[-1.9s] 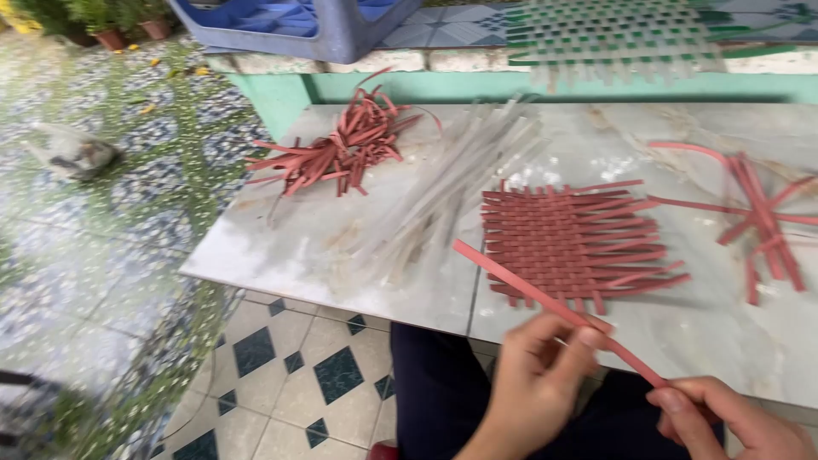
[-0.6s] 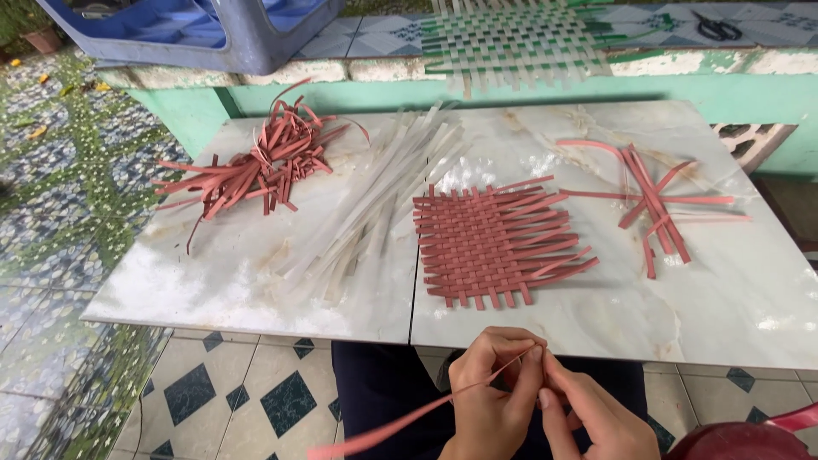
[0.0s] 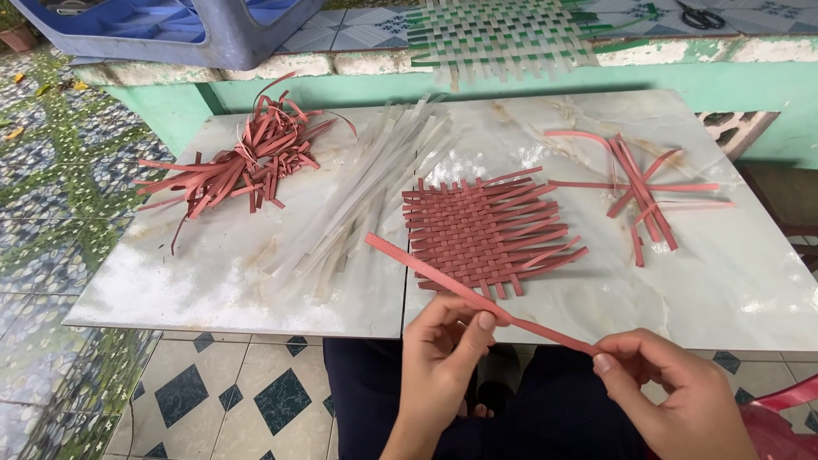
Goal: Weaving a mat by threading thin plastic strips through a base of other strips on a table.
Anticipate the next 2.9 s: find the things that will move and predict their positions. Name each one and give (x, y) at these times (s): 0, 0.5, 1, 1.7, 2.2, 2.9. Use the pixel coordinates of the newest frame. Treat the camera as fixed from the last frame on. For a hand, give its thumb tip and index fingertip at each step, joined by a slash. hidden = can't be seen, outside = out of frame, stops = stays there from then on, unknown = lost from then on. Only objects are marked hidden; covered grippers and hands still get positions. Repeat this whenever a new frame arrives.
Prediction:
single red plastic strip: (483, 303) (501, 316) (510, 350) (581, 377) (586, 441) (508, 327)
left hand: (490, 315)/(493, 315) (520, 334)/(517, 330) (569, 362)/(569, 358) (581, 385)/(576, 380) (581, 396)/(587, 395) (487, 314)/(495, 307)
right hand: (599, 362)/(595, 365) (573, 400)/(562, 381) (583, 370)/(577, 392) (585, 380)/(583, 406) (583, 382)/(598, 416) (563, 375)/(544, 389)

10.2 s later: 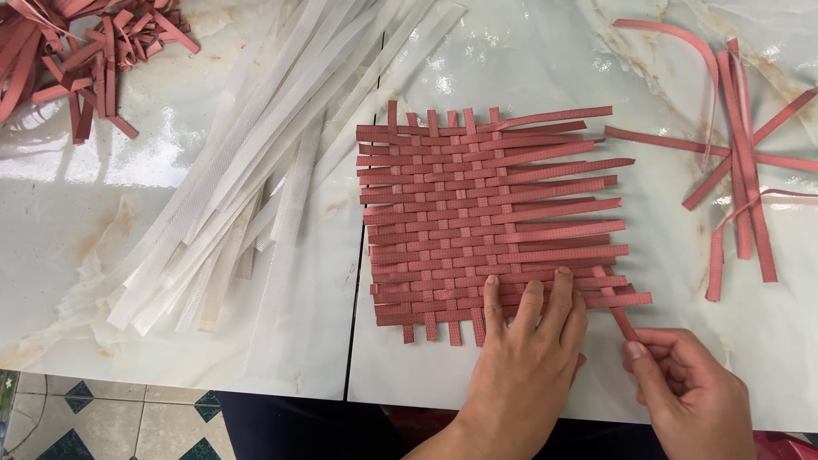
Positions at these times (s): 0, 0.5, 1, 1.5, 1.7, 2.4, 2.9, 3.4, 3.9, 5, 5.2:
single red plastic strip: (628, 332) (613, 327) (632, 322) (620, 324) (617, 323) (611, 325) (608, 324) (616, 326) (620, 338) stops
left hand: (577, 354)/(575, 292) (575, 358)/(576, 294) (579, 362)/(581, 294) (557, 285)/(579, 286) (543, 280)/(575, 274) (544, 287)/(563, 258) (548, 282)/(581, 256) (547, 294)/(583, 260) (572, 273)/(573, 255) (540, 268)/(566, 255) (538, 275)/(565, 249)
right hand: (633, 349)/(628, 343) (622, 332)/(615, 366) (637, 324)/(625, 356) (626, 334)/(628, 367) (622, 335)/(632, 371) (619, 342)/(615, 361) (619, 346)/(610, 341) (623, 345)/(617, 339) (611, 366)/(633, 327) (625, 362)/(621, 334) (625, 362)/(620, 332)

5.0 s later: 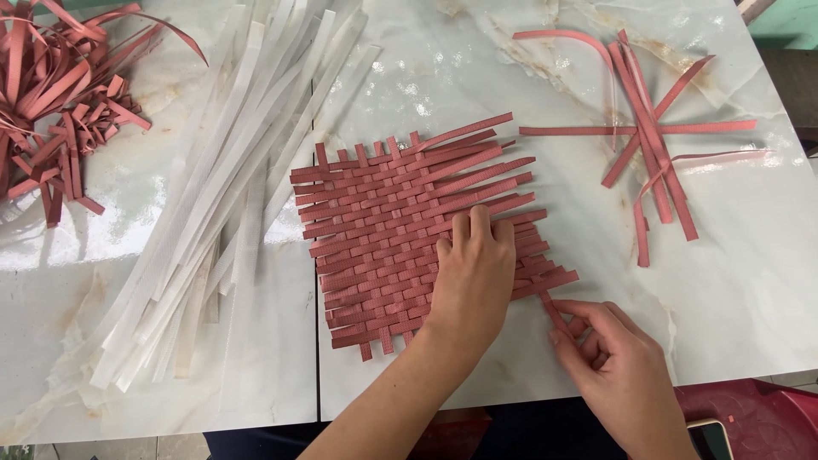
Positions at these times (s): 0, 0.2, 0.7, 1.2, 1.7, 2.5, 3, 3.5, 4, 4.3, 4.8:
left hand: (477, 266)/(494, 250) (478, 273)/(494, 245) (472, 281)/(490, 252) (473, 270)/(490, 254) (469, 269)/(488, 237) (480, 262)/(500, 242) (484, 262)/(503, 238) (477, 258)/(506, 240) (473, 260)/(503, 237) (489, 259)/(506, 225) (485, 272)/(498, 248)
right hand: (559, 338)/(552, 313) (559, 338)/(551, 311) (559, 341)/(552, 313) (559, 341)/(554, 316) (559, 341)/(551, 314) (551, 332)/(561, 336) (559, 346)/(560, 324) (583, 343)/(581, 340) (577, 334)/(576, 328) (564, 341)/(559, 321) (567, 362)/(558, 319)

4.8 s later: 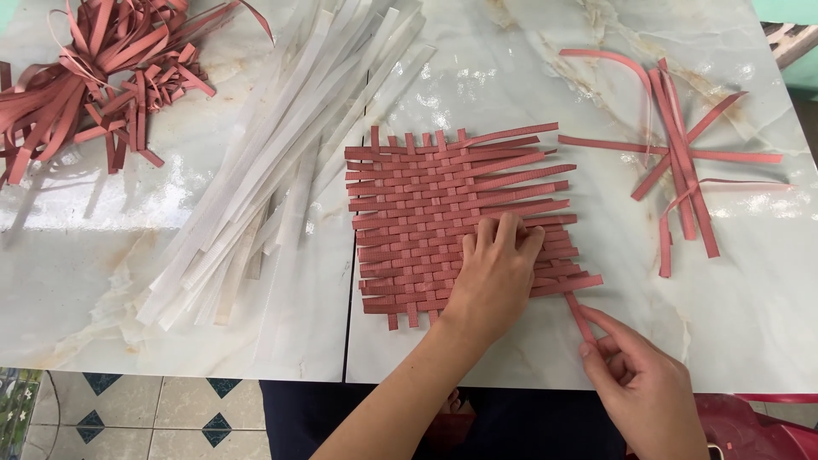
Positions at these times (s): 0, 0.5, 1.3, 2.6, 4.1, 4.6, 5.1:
single red plastic strip: (579, 317) (580, 318) (577, 312) (576, 311) (554, 315) (541, 313) (542, 312)
left hand: (517, 260)/(533, 239) (523, 257)/(533, 241) (527, 260)/(529, 228) (528, 256)/(541, 219) (524, 285)/(530, 247) (521, 278)/(530, 237) (522, 273)/(527, 243)
right hand: (587, 352)/(581, 312) (582, 339)/(576, 302) (589, 340)/(595, 343) (587, 336)/(593, 340) (554, 348)/(559, 325) (546, 342)/(547, 325) unknown

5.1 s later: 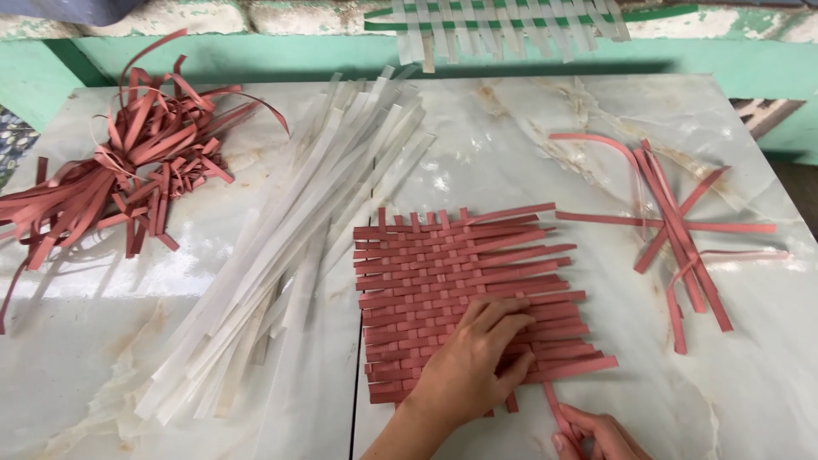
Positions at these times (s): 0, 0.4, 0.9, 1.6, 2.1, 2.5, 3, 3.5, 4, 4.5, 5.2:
left hand: (529, 356)/(532, 324) (517, 327)/(534, 305) (489, 299)/(509, 265) (508, 298)/(522, 276) (517, 301)/(527, 276) (514, 298)/(558, 272) (500, 290)/(551, 272) (510, 296)/(525, 280) (507, 296)/(514, 285) (509, 297)/(524, 278) (515, 305)/(526, 274)

